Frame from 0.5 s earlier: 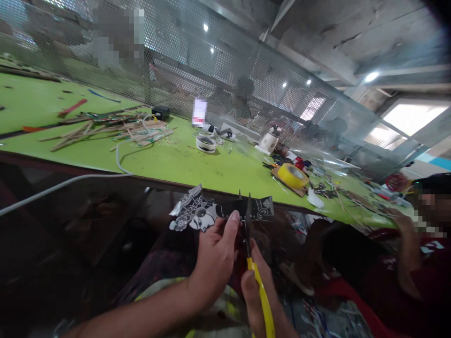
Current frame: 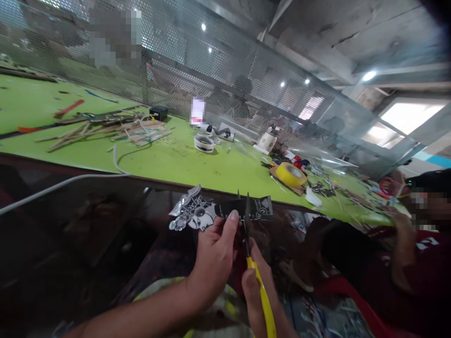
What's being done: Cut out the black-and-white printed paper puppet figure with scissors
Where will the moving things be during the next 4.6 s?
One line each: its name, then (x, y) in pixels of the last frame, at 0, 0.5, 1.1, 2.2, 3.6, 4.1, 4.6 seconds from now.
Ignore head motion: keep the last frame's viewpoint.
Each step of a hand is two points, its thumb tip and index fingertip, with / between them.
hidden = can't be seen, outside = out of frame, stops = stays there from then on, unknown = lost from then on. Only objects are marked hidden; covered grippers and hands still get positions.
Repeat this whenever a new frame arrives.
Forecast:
right hand: (246, 278)/(234, 237) (251, 271)/(230, 241) (250, 267)/(229, 247) (247, 266)/(228, 246) unknown

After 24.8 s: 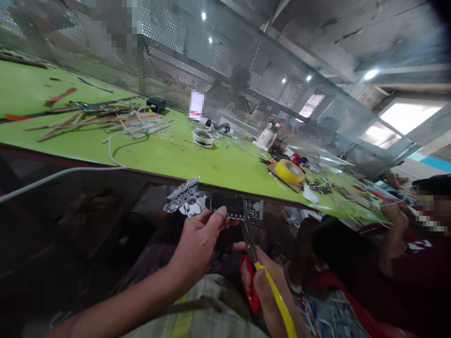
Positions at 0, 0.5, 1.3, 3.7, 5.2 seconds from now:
black-and-white paper puppet figure: (214, 204) (212, 205) (217, 195) (211, 203) (235, 225)
scissors with yellow and red handles: (255, 262) (254, 263) (254, 262) hidden (273, 191)
left hand: (228, 208)/(225, 220) (226, 209)/(224, 222) (232, 205)/(233, 220) (227, 207)/(223, 218) (215, 213)/(217, 210)

